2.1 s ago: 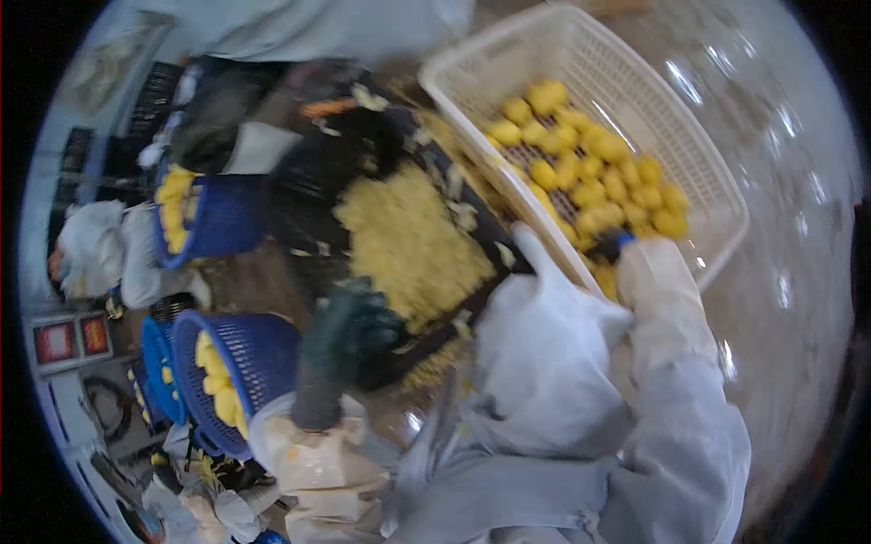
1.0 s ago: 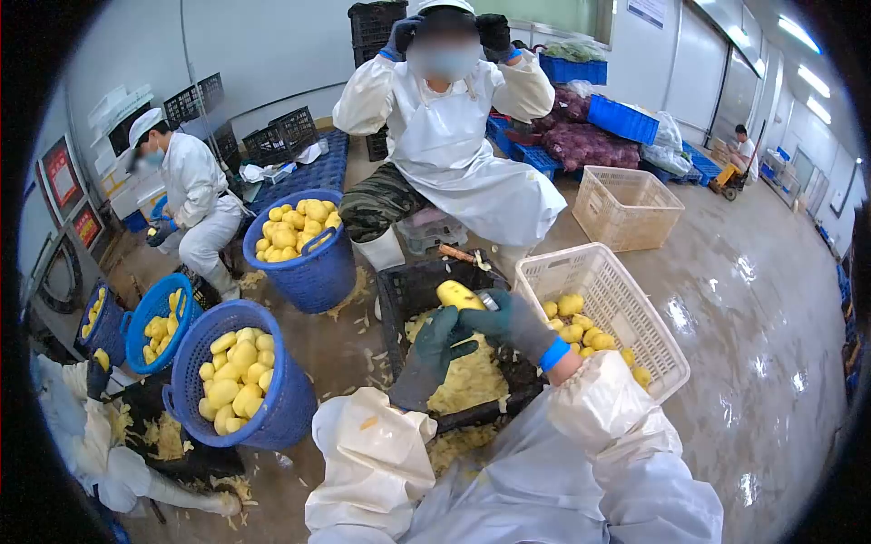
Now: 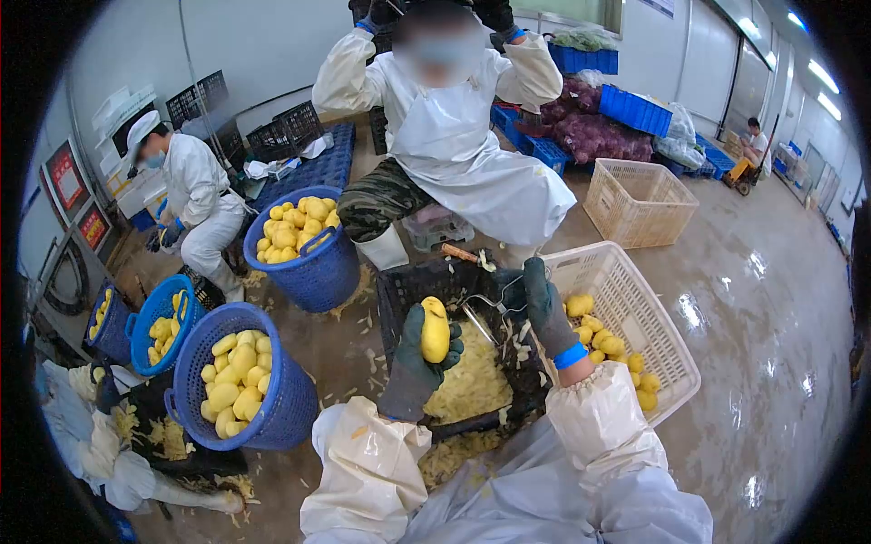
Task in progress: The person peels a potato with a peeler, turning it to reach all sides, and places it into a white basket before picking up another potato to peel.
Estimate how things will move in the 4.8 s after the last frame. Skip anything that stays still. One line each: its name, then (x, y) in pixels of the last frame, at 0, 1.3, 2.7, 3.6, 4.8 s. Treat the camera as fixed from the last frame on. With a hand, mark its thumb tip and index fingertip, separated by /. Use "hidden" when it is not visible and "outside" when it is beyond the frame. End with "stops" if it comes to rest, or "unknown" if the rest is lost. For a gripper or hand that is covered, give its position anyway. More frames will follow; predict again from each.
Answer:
metal Y-shaped peeler: (498, 309) (526, 291) (505, 303) (505, 305) (517, 293)
long yellow potato: (434, 330) (474, 342) (469, 340) (457, 340) (470, 347)
left hand: (416, 308)/(441, 314) (473, 341)/(486, 333) (461, 341)/(479, 345) (434, 323)/(466, 325) (465, 341)/(473, 335)
right hand: (529, 264)/(502, 282) (536, 269)/(526, 277) (507, 282)/(502, 287) (510, 280)/(501, 287) (526, 270)/(521, 279)

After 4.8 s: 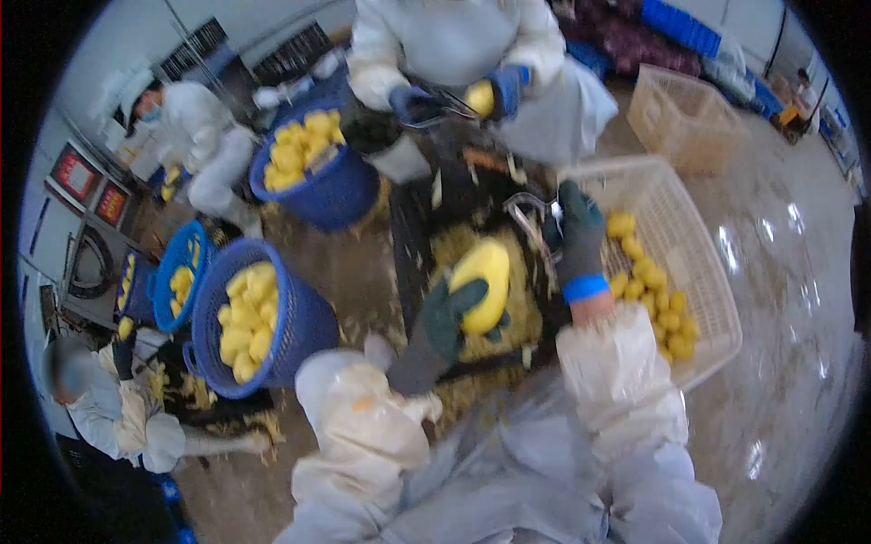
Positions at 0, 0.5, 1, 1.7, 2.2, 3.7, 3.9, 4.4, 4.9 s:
metal Y-shaped peeler: (548, 214) (491, 262) (519, 232) (539, 218) (523, 225) (497, 260) (527, 227) (524, 229) (542, 216)
long yellow potato: (482, 286) (459, 276) (459, 280) (462, 277) (472, 286) (465, 284) (466, 283) (478, 287) (476, 288)
left hand: (473, 281)/(489, 268) (431, 258)/(463, 256) (441, 267)/(464, 256) (436, 257)/(471, 260) (450, 265)/(481, 268) (461, 281)/(481, 260) (428, 269)/(478, 260) (467, 273)/(491, 265) (458, 269)/(496, 263)
right hand: (560, 185)/(554, 195) (488, 231)/(487, 230) (531, 198)/(525, 204) (538, 191)/(532, 194) (537, 193)/(530, 203) (504, 215)/(501, 227) (549, 190)/(537, 200) (544, 190)/(534, 201) (540, 199)/(542, 199)

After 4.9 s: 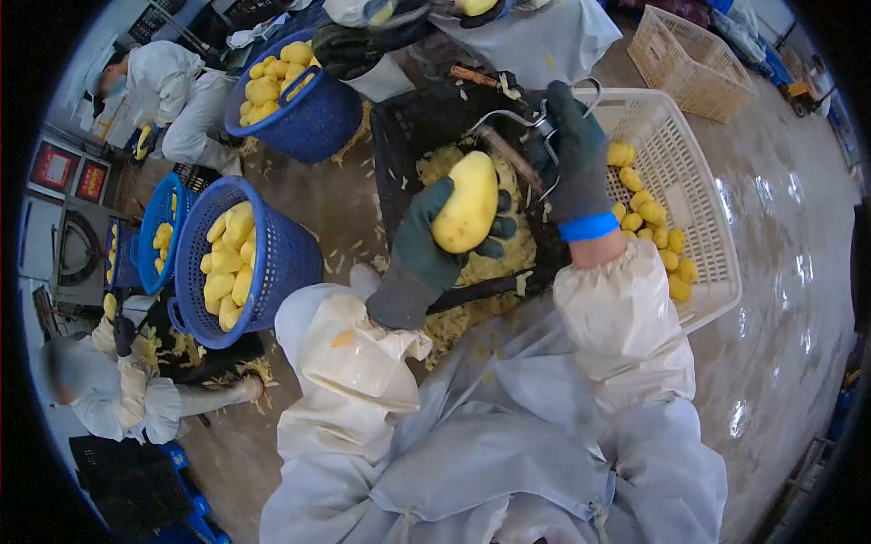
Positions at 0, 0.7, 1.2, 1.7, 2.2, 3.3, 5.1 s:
metal Y-shaped peeler: (540, 126) (520, 139) (537, 129) (519, 139) (536, 133) (468, 229) (523, 136)
long yellow potato: (465, 203) (463, 199) (464, 196) (455, 198) (466, 195) (411, 165) (465, 196)
left hand: (443, 181)/(488, 176) (455, 190)/(480, 175) (480, 208)/(476, 173) (420, 169)/(470, 177) (480, 204)/(469, 169) (432, 175)/(399, 147) (480, 239)/(481, 203)
right hand: (538, 107)/(541, 109) (540, 90)/(527, 108) (557, 87)/(543, 102) (534, 99)/(524, 114) (541, 90)/(532, 111) (444, 198)/(443, 213) (538, 103)/(531, 107)

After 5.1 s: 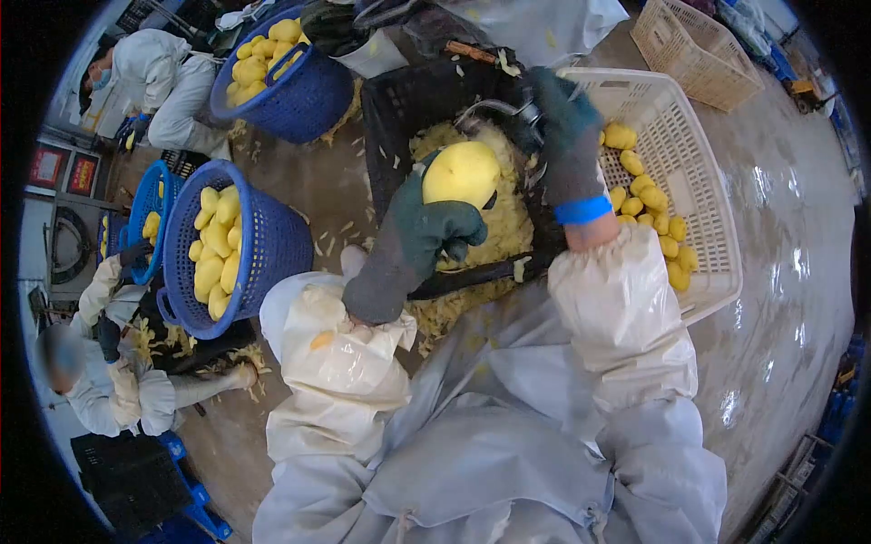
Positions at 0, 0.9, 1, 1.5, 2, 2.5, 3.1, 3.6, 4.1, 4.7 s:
metal Y-shaped peeler: (525, 114) (525, 115) (551, 101) (549, 105) (521, 110) (507, 119) (537, 107) (546, 94) (561, 81) (563, 88)
long yellow potato: (460, 180) (450, 177) (449, 175) (449, 178) (473, 182) (469, 177) (463, 181) (465, 158) (466, 160) (471, 167)
left hand: (476, 227)/(478, 186) (454, 187)/(471, 167) (449, 174)/(468, 162) (413, 146)/(462, 157) (434, 158)/(490, 174) (499, 194)/(467, 151) (488, 209)/(466, 168) (481, 187)/(483, 162) (483, 182)/(484, 165) (482, 186)/(485, 172)
right hand: (543, 78)/(535, 82) (548, 77)/(537, 88) (560, 71)/(545, 82) (561, 70)/(548, 81) (549, 73)/(526, 78) (530, 86)/(512, 93) (557, 70)/(541, 77) (564, 53)/(544, 71) (563, 62)/(546, 61) (568, 60)/(552, 64)

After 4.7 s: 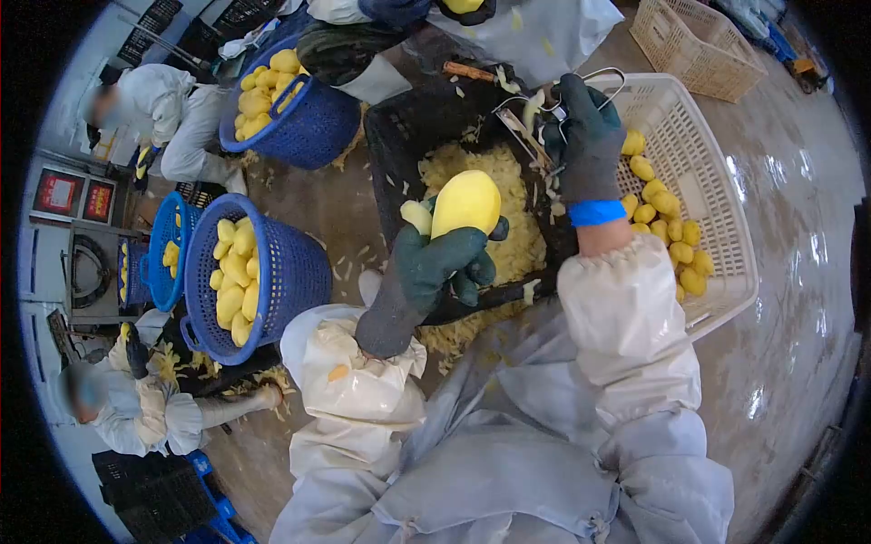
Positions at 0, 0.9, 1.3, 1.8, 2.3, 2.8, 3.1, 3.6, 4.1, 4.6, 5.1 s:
metal Y-shaped peeler: (555, 114) (541, 126) (527, 130) (541, 129) (508, 149) (518, 148) (520, 142) (532, 137) (517, 151) (513, 145) (496, 157)
long yellow potato: (465, 208) (446, 216) (439, 212) (438, 220) (447, 229) (453, 220) (448, 212) (457, 221) (410, 191) (376, 196) (190, 264)
left hand: (475, 229)/(481, 210) (409, 186)/(469, 196) (410, 188)/(457, 191) (411, 189)/(466, 191) (416, 194)/(463, 195) (442, 221)/(455, 198) (463, 228)/(449, 191) (486, 243)/(440, 198) (383, 193)/(413, 169) (336, 190)/(407, 179) (254, 216)/(277, 187)
right hand: (558, 84)/(541, 89) (548, 95)/(536, 101) (541, 93)/(528, 103) (548, 102)/(531, 107) (533, 103)/(517, 114) (532, 101)/(519, 117) (538, 96)/(517, 113) (546, 101)/(538, 110) (532, 110)/(507, 129) (526, 98)/(525, 94) (498, 127)/(487, 113)

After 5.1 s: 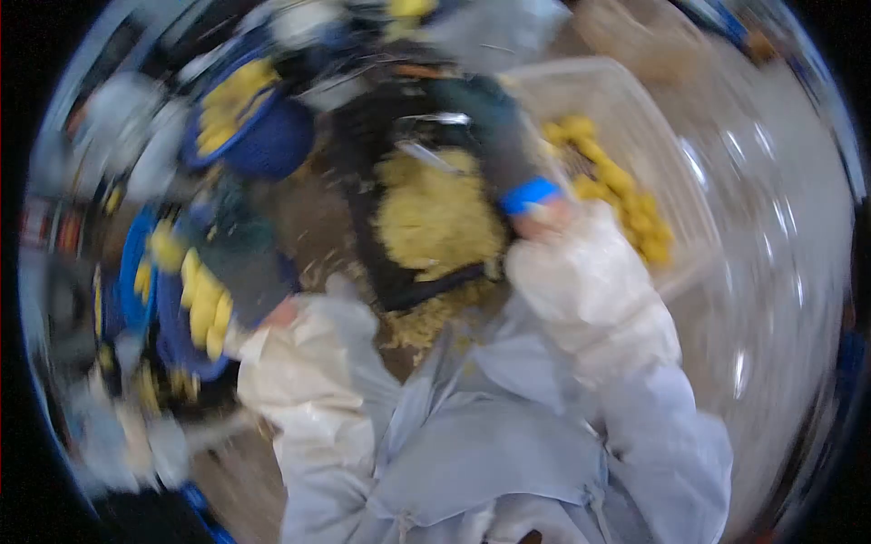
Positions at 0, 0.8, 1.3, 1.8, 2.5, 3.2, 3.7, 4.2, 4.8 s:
metal Y-shaped peeler: (446, 129) (685, 142) hidden hidden (359, 127) (430, 143) (447, 127) (447, 122) (438, 127)
oval yellow potato: hidden hidden hidden hidden (379, 151) (394, 180) (401, 182) (410, 179) (415, 187)
left hand: (228, 198)/(250, 171) (325, 185)/(338, 163) (363, 181)/(364, 162) (346, 158)/(366, 151) (355, 170)/(389, 167) (385, 189)/(387, 160) (386, 194)/(386, 166) (434, 230)/(431, 207) (443, 220)/(427, 190)
right hand: (447, 102)/(437, 92) (666, 144)/(666, 140) (586, 244)/(594, 236) (585, 259)/(595, 248) (367, 178)/(369, 103) (461, 108)/(449, 105) (496, 58)/(451, 104) (454, 120)/(439, 101) (453, 95)/(446, 108)

